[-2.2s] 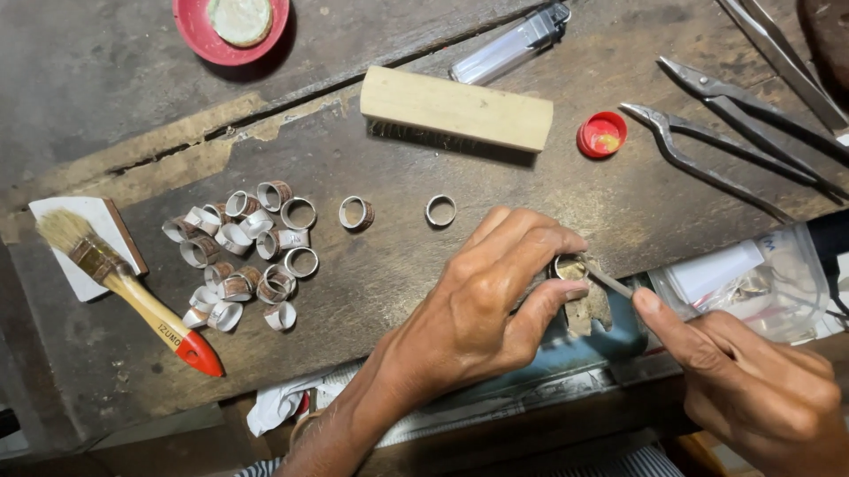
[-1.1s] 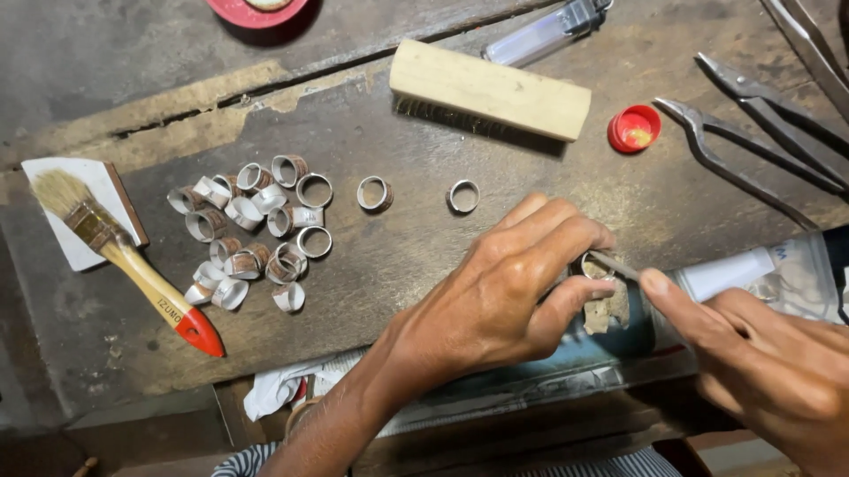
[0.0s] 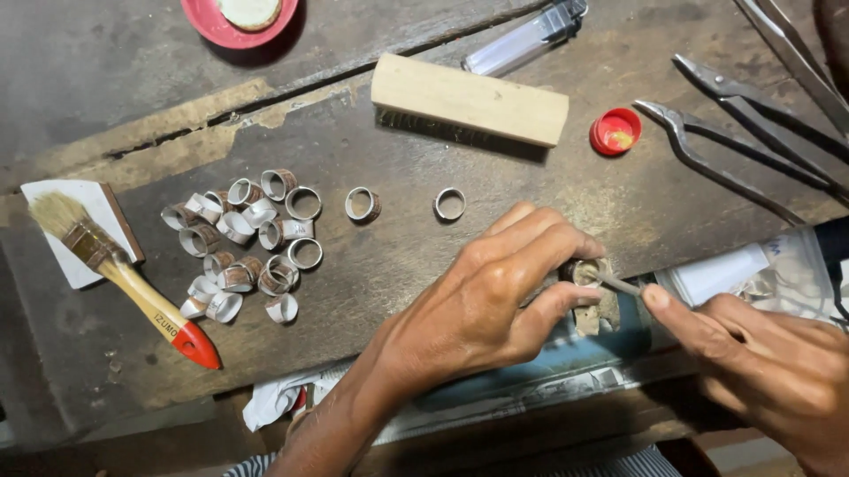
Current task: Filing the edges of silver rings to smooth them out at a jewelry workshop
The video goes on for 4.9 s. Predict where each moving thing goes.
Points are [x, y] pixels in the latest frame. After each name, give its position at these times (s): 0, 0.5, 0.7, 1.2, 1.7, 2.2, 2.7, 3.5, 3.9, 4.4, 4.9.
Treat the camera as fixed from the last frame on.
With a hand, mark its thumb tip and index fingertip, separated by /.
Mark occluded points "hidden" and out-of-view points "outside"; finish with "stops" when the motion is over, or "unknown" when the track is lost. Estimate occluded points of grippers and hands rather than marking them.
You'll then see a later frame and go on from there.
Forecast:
thin metal file: [620, 284] [606, 272] [618, 283] [599, 267] [619, 277] [601, 266] [614, 282] [605, 273] [603, 268] [612, 280] [599, 274]
right hand: [694, 336]/[649, 291] [685, 305]/[643, 275] [684, 321]/[647, 283] [685, 292]/[635, 268] [687, 298]/[651, 270] [684, 293]/[640, 266] [671, 316]/[643, 280] [666, 310]/[642, 275] [678, 299]/[640, 273] [676, 311]/[644, 282] [658, 306]/[632, 278]

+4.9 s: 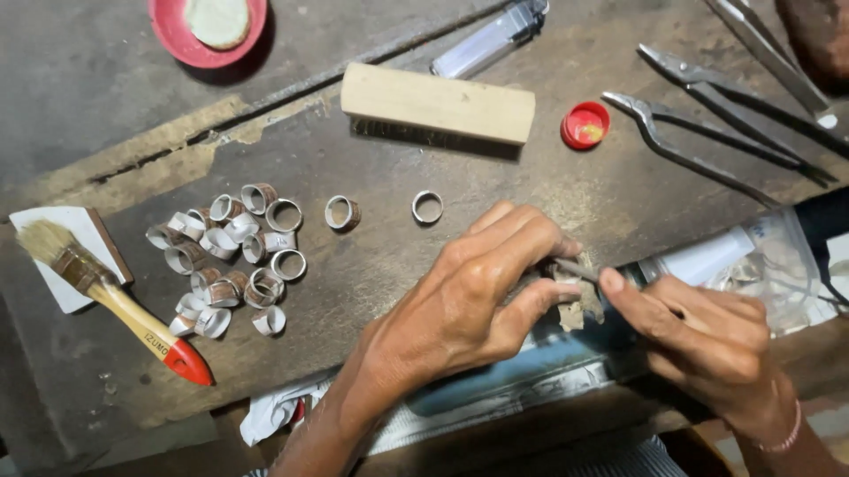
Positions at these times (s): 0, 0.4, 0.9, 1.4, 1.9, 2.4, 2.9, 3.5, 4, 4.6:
thin metal file: [578, 270] [591, 283] [575, 272] [589, 286] [584, 279] [586, 270] [597, 278] [595, 286] [577, 272] [637, 249]
right hand: [638, 299]/[610, 272] [645, 309]/[616, 285] [645, 294]/[608, 278] [644, 307]/[617, 287] [637, 304]/[613, 280] [655, 297]/[617, 273] [648, 317]/[624, 278] [656, 307]/[617, 288] [640, 300]/[607, 283] [675, 303]/[674, 273]

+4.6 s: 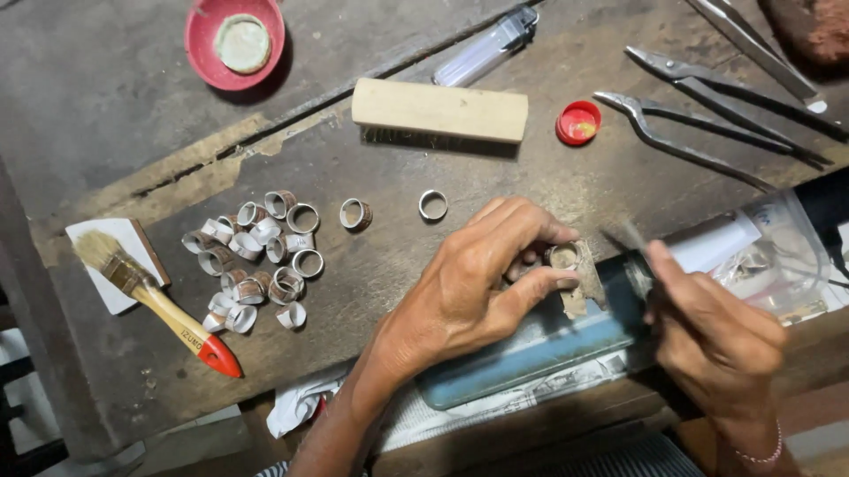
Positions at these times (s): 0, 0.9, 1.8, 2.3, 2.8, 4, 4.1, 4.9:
silver ring: [562, 257] [573, 266] [539, 257] [544, 258] [532, 249] [528, 243] [527, 240] [536, 245]
thin metal file: [634, 236] [614, 234] stops
left hand: [573, 276]/[567, 246] [562, 299]/[571, 242] [529, 273]/[526, 238] [543, 298]/[539, 261] [538, 289]/[540, 222] [538, 275]/[530, 220] [537, 275]/[529, 220] [545, 274]/[541, 223]
right hand: [675, 287]/[670, 257] [640, 280]/[645, 247] [647, 275]/[641, 247] [649, 280]/[641, 252] [642, 280]/[640, 251] stops

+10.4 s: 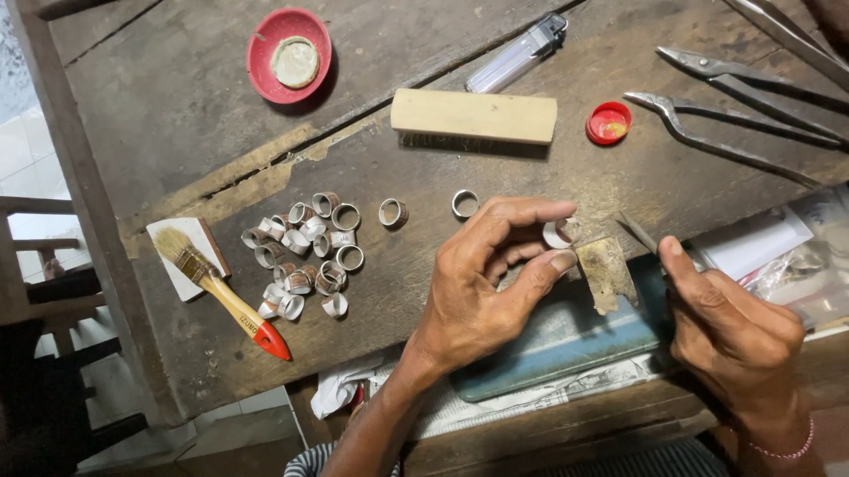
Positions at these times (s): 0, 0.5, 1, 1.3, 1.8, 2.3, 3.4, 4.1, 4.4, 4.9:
silver ring: [558, 235] [560, 232] [561, 229] [560, 231] [559, 232] [558, 231] [556, 234] [555, 247] [518, 291] [520, 293]
thin metal file: [641, 233] [638, 233] [639, 234] [639, 235] [640, 233] [637, 232] [637, 233] [634, 236] [632, 235] [652, 283]
left hand: [566, 258]/[567, 211] [564, 257]/[567, 211] [561, 255]/[561, 209] [568, 261]/[564, 211] [562, 258]/[561, 208] [557, 257]/[560, 209] [553, 254]/[556, 199] [565, 272]/[557, 229] [538, 314]/[522, 278] [535, 315]/[517, 275]
right hand: [677, 269]/[668, 244] [664, 272]/[669, 243] [674, 269]/[669, 245] [677, 268]/[668, 243] [668, 271]/[670, 244] [676, 269]/[668, 243] [677, 269]/[668, 244] [669, 280]/[668, 253] [668, 279]/[666, 251] [686, 333]/[683, 305]

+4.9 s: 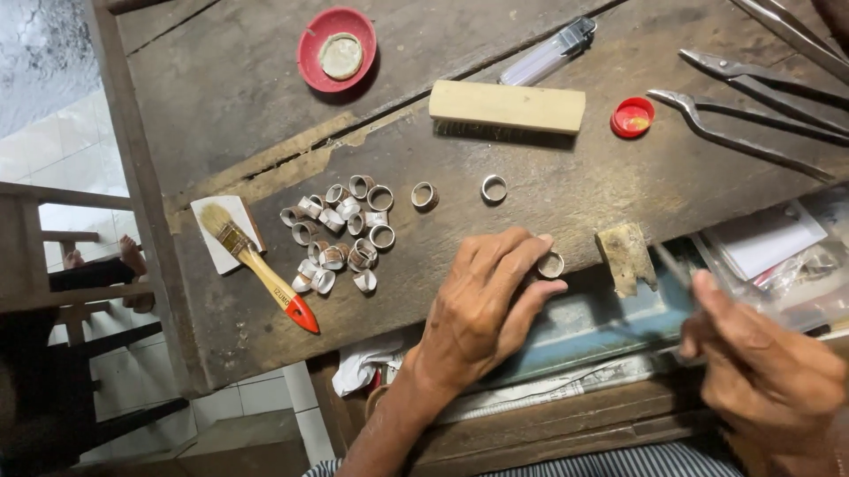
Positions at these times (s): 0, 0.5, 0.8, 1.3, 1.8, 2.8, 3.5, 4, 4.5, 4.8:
silver ring: [549, 264] [544, 255] [530, 262] [518, 264] [514, 260] [517, 257] [516, 266] [515, 262] [514, 265] [510, 259]
thin metal file: [674, 265] [565, 269] [552, 275] [555, 277] [545, 285] [540, 276] [544, 270] [526, 260] [518, 258] [537, 270]
left hand: [562, 285]/[547, 246] [554, 276]/[541, 259] [524, 282]/[528, 270] [524, 282]/[517, 278] [507, 273]/[509, 290] [513, 274]/[506, 298] [517, 281]/[514, 283] [510, 278]/[508, 294] [511, 273]/[510, 295] [508, 268]/[504, 293]
right hand: [706, 316]/[704, 283] [602, 325]/[590, 282] [603, 330]/[579, 289] [603, 324]/[581, 291] [621, 328]/[572, 301] [630, 332]/[565, 299] [608, 332]/[579, 294] [601, 324]/[561, 284] [597, 316]/[554, 279] [613, 326]/[565, 296]

